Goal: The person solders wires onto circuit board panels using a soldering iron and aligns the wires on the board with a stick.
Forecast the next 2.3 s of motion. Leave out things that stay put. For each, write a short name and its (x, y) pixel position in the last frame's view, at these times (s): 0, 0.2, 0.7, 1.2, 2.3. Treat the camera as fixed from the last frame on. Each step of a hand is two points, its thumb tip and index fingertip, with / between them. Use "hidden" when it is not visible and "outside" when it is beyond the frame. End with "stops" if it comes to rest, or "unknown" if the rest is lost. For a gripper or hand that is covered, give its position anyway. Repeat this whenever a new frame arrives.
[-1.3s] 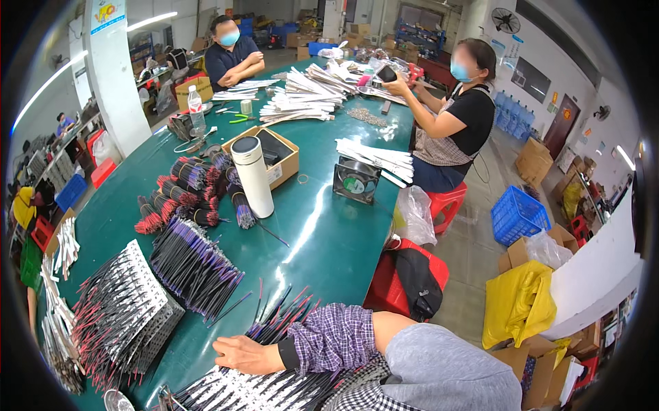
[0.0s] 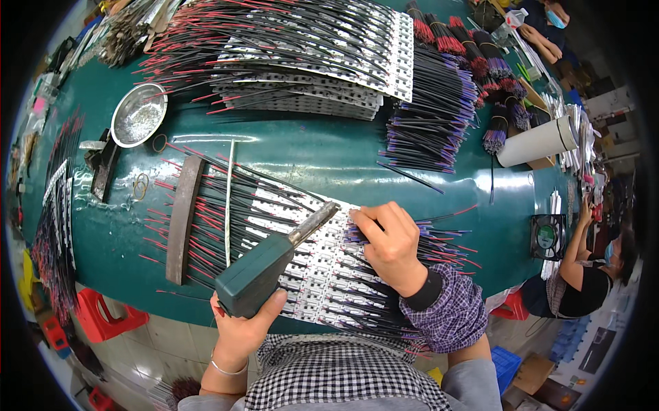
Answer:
green soldering iron: (263, 269) (268, 268) (282, 270) (274, 278) (284, 277)
left hand: (281, 295)/(268, 276) (288, 295)/(277, 279) (297, 291)/(285, 272) (291, 297)/(283, 279) (296, 295)/(290, 280)

